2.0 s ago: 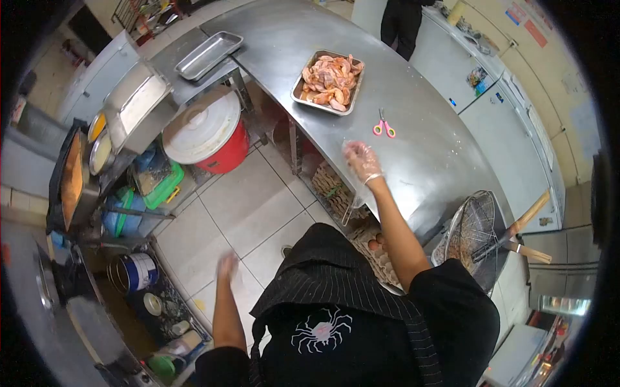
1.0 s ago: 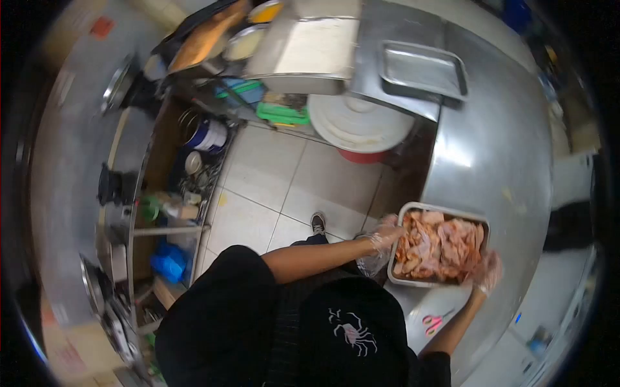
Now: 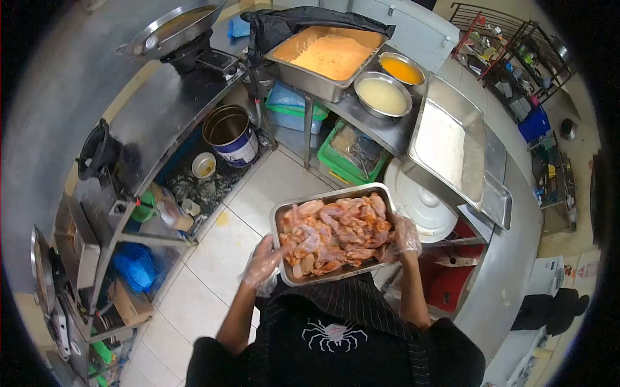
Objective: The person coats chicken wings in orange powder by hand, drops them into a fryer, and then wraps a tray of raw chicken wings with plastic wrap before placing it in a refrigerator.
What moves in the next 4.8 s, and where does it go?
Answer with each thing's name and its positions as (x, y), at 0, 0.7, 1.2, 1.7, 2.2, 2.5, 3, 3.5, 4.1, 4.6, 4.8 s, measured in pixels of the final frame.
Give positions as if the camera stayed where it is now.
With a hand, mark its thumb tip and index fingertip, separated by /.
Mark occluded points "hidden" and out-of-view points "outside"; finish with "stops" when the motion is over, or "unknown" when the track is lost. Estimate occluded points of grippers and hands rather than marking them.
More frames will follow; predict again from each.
steel tray of raw chicken wings: (335, 233) (209, 118) (217, 126) stops
raw chicken wing pieces: hidden hidden hidden hidden hidden hidden (232, 127) (276, 87) (381, 112) stops
left hand: (294, 242)/(290, 238) (178, 140)/(179, 145) (186, 147)/(183, 149) (186, 147)/(182, 144) (189, 145)/(183, 143) (200, 124)/(195, 125) (215, 124)/(207, 120) (224, 117)/(228, 105) (283, 73)/(282, 68) (203, 136)/(202, 128) (202, 135)/(201, 130)
right hand: (400, 213)/(397, 219) (245, 97)/(252, 107) (211, 120)/(210, 113) (208, 126)/(206, 122) (198, 111)/(200, 111) (197, 110)/(197, 110) (208, 120)/(208, 119) (271, 68)/(272, 71) (383, 80)/(388, 79) (211, 134)/(211, 129) (213, 119)/(210, 119)

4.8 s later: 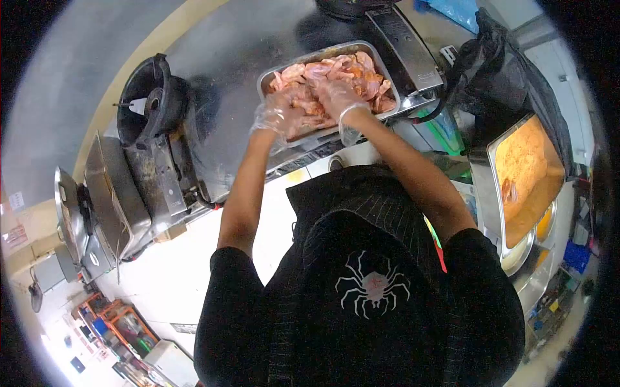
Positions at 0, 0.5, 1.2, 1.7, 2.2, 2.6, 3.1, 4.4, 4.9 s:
raw chicken wing: hidden (344, 77) (493, 133) (503, 181) stops
handful of raw chicken wings: hidden hidden hidden hidden hidden hidden hidden (347, 76) (322, 104)
raw chicken wing: hidden hidden hidden hidden hidden hidden hidden (285, 84) (281, 270)
left hand: (298, 105)/(299, 95) (272, 77)/(278, 74) (375, 87)/(375, 72) (300, 100)/(296, 88) (293, 117)/(288, 106) (278, 114)/(275, 105) (278, 124)/(268, 116) (304, 92)/(278, 81) (292, 271)/(284, 255)
right hand: (324, 91)/(319, 85) (337, 54)/(334, 62) (534, 145)/(527, 128) (549, 199)/(543, 195) (547, 203)/(548, 200) (344, 96)/(345, 93) (284, 100)/(282, 89) (331, 46)/(313, 65) (316, 90)/(300, 91)

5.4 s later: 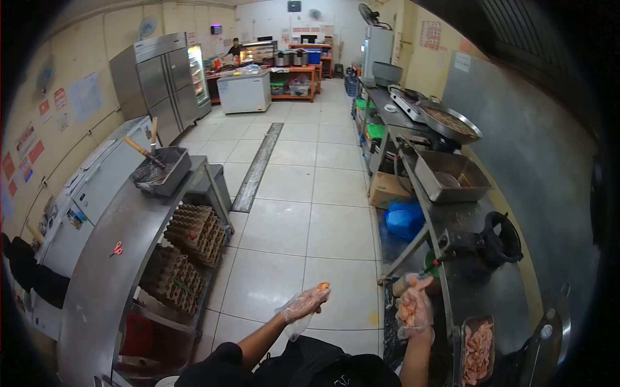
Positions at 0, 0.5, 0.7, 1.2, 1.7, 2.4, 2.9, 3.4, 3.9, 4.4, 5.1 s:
handful of raw chicken wings: (412, 304) (273, 166) (315, 270) (361, 331) outside hidden hidden outside hidden hidden hidden
raw chicken wing: (322, 288) (263, 296) (261, 299) (302, 292) (392, 321) outside outside hidden hidden hidden hidden
left hand: (329, 291)/(327, 295) (262, 291)/(269, 298) (260, 292)/(269, 300) (300, 306)/(301, 301) (399, 318)/(390, 324) outside outside outside unknown
right hand: (414, 287)/(413, 275) (272, 148)/(280, 136) (332, 252)/(327, 254) (375, 318)/(377, 311) (462, 380)/(448, 381) unknown

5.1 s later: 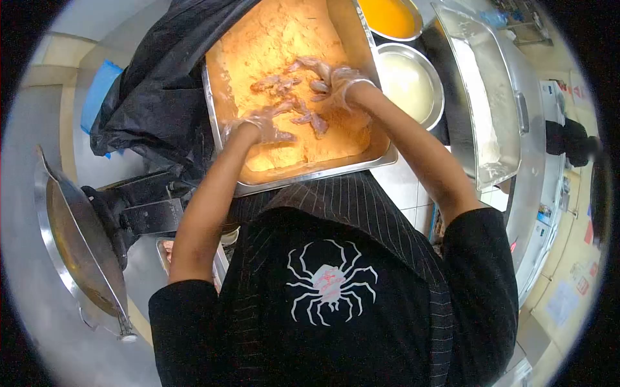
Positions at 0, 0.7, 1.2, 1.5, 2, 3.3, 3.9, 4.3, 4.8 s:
handful of raw chicken wings: (315, 77) (350, 82) hidden hidden hidden hidden hidden hidden hidden
left hand: (293, 142)/(292, 99) (339, 144)/(341, 134) (259, 63)/(283, 49) (251, 16)/(230, 16) (255, 6)/(247, 4) (298, 146)/(282, 112) (268, 78)/(251, 71) (296, 153)/(281, 120) (296, 131)/(282, 87)
right hand: (322, 108)/(327, 81) (330, 147)/(329, 135) (309, 72)/(332, 47) (301, 14)/(322, 8) outside (318, 150)/(319, 106) (312, 92)/(300, 70) (316, 147)/(315, 110) (308, 137)/(306, 108)

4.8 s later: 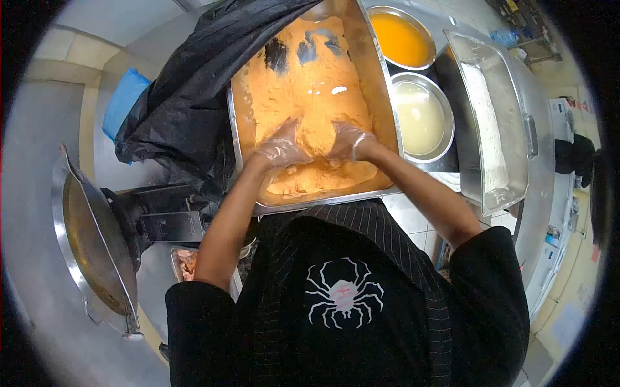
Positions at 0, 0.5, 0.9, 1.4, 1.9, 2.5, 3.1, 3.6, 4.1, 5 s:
bunch of powder-coated chicken wings: hidden hidden hidden hidden hidden hidden hidden hidden (352, 117) (343, 126)
left hand: (314, 158)/(303, 114) (321, 154)/(298, 118) (294, 111)/(276, 99) (320, 160)/(290, 139) (313, 165)/(290, 125) (308, 146)/(291, 122) (318, 153)/(299, 125) (297, 111)/(283, 97) (296, 126)/(293, 114) (309, 76)/(310, 69)
right hand: (325, 164)/(324, 136) (330, 161)/(321, 140) (323, 119)/(324, 103) (330, 161)/(332, 136) (346, 166)/(342, 139) (341, 147)/(340, 125) (326, 143)/(327, 129) (331, 100)/(331, 88) (347, 98)/(347, 80) (342, 128)/(341, 123)

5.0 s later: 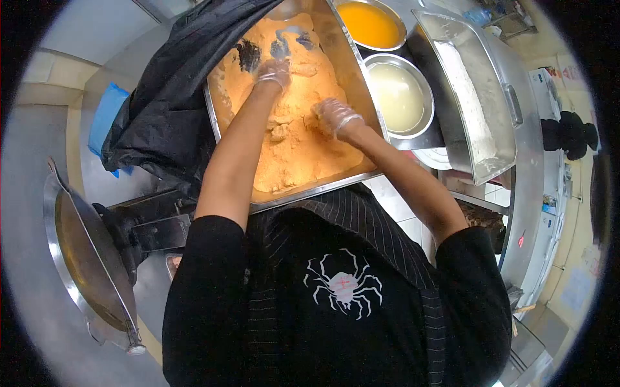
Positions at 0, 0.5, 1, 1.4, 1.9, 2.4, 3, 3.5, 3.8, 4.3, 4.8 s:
bunch of powder-coated chicken wings: (322, 112) (324, 96) (320, 95) (327, 88) (337, 103) (382, 5) (365, 18) (369, 4) (377, 4) (313, 95) (307, 119)
left hand: (284, 69)/(284, 63) (286, 74)/(267, 61) (295, 117)/(280, 95) (281, 135)/(268, 109) (300, 63)/(279, 38) (282, 85)/(275, 83) (335, 66)/(325, 57) (355, 66)/(342, 58) (328, 82)/(307, 61) (292, 159)/(281, 137) (308, 140)/(285, 109)
right hand: (320, 114)/(319, 110) (329, 103)/(325, 100) (322, 94)/(326, 89) (333, 89)/(331, 80) (350, 112)/(344, 98) (389, 12)/(387, 8) (358, 23)/(363, 22) (367, 8)/(368, 4) (383, 2)/outside (325, 96)/(318, 87) (331, 141)/(339, 130)

